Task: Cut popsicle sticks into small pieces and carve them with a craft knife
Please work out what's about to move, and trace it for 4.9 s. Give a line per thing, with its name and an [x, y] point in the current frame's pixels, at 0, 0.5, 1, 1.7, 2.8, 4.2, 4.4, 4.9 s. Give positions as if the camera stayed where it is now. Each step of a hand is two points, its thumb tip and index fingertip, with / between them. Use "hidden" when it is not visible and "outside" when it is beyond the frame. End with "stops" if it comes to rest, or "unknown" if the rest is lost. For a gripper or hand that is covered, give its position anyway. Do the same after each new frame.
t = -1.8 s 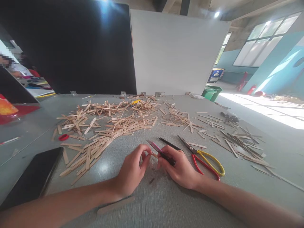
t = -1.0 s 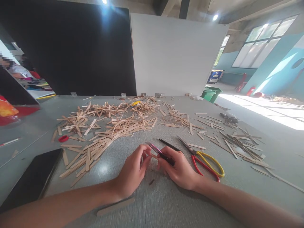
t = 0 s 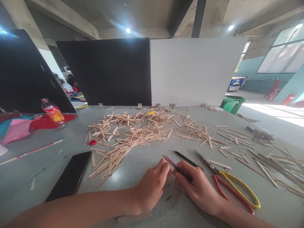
craft knife with black handle: [177, 168] [176, 168] [178, 163] [178, 161] [182, 161] [180, 162] [183, 162] [179, 163]
wooden popsicle stick: [171, 172] [172, 172] [173, 170] [173, 169] [171, 156] [162, 162] [166, 160] [162, 155]
left hand: [161, 176]/[171, 177] [157, 182]/[170, 179] [157, 181]/[167, 182] [166, 174]/[171, 176] [167, 172]/[175, 163] [165, 162]/[164, 164] [167, 161]/[164, 159] [166, 155]/[164, 157]
right hand: [174, 172]/[178, 181] [173, 172]/[178, 182] [175, 166]/[177, 175] [175, 164]/[178, 174] [177, 164]/[177, 167] [177, 167]/[176, 172] [177, 165]/[177, 168] [177, 168]/[176, 168]

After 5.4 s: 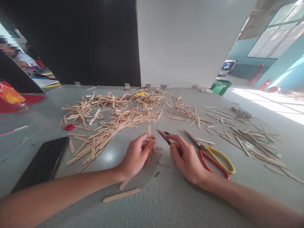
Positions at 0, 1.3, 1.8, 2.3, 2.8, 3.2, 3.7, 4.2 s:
craft knife with black handle: [169, 142] [166, 146] [166, 148] [166, 148] [166, 149] [166, 149] [169, 143] [172, 143]
wooden popsicle stick: [150, 134] [150, 133] [151, 133] [152, 134] [152, 134] [151, 134] [152, 133] [163, 146]
left hand: [156, 139]/[156, 140] [155, 140]/[156, 132] [155, 141]/[157, 134] [154, 141]/[157, 135] [155, 142]/[157, 137] [155, 142]/[154, 140] [154, 141]/[156, 138] [159, 147]/[162, 155]
right hand: [171, 145]/[164, 139] [168, 151]/[160, 140] [169, 152]/[160, 141] [169, 151]/[160, 141] [168, 152]/[160, 142] [169, 152]/[160, 141] [172, 145]/[163, 136] [170, 144]/[168, 143]

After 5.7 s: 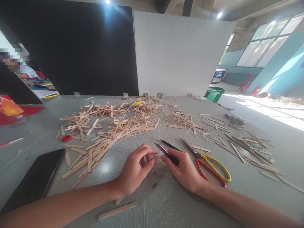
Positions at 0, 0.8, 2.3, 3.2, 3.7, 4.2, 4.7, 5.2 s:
craft knife with black handle: [167, 153] [166, 157] [165, 157] stops
wooden popsicle stick: [158, 156] [154, 155] [157, 160] [158, 162] [158, 162] [159, 163] [157, 161] [157, 161]
left hand: [155, 158]/[159, 157] [151, 156]/[159, 157] [152, 158]/[157, 160] [153, 160]/[159, 163] [155, 160]/[159, 163] [154, 161]/[158, 165] [152, 159]/[155, 164] [153, 161]/[156, 163]
right hand: [162, 157]/[173, 166] [159, 159]/[166, 169] [158, 161]/[170, 168] [158, 161]/[169, 169] [159, 162]/[168, 169] [159, 162]/[169, 170] [159, 162]/[169, 170] [158, 167]/[168, 171]

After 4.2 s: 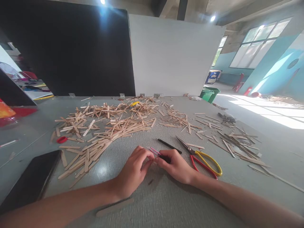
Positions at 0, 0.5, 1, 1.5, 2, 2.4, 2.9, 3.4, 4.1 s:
craft knife with black handle: [161, 156] [160, 156] [159, 156] [158, 160] [159, 166] [160, 163] [161, 155] stops
wooden popsicle stick: [154, 160] [153, 158] [153, 158] [153, 156] [152, 154] [152, 151] [152, 151] [150, 151] [150, 154]
left hand: [150, 158]/[153, 162] [148, 156]/[151, 161] [149, 158]/[152, 160] [147, 157]/[148, 153] [148, 162]/[148, 157] [148, 161]/[147, 159] [151, 153]/[150, 147] [152, 154]/[152, 152] [153, 157]/[153, 156]
right hand: [155, 159]/[164, 166] [155, 159]/[164, 166] [154, 164]/[164, 167] [150, 172]/[161, 170] [149, 177]/[159, 176] [153, 168]/[158, 171] [155, 158]/[164, 166] [155, 159]/[162, 167] [156, 161]/[161, 168]

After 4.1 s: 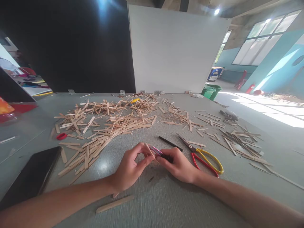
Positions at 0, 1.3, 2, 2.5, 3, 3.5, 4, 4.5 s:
wooden popsicle stick: [151, 151] [142, 139] [146, 138] stops
left hand: [154, 155]/[153, 154] [147, 149]/[147, 137] [145, 150]/[149, 138] [146, 151]/[150, 139] [145, 150]/[149, 139] [145, 151]/[149, 140] [145, 152]/[148, 141] [147, 149]/[149, 142]
right hand: [156, 159]/[161, 166] [162, 160]/[153, 146] [162, 158]/[153, 146] [162, 159]/[153, 147] [162, 158]/[153, 146] [162, 158]/[153, 146] [162, 160]/[153, 147] [161, 159]/[151, 147]

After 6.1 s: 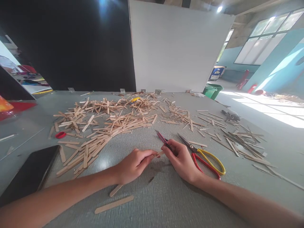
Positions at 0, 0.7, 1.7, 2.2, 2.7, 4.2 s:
right hand: [162, 147]/[164, 153] [163, 145]/[162, 147] [160, 148]/[159, 149] [160, 150]/[159, 150] stops

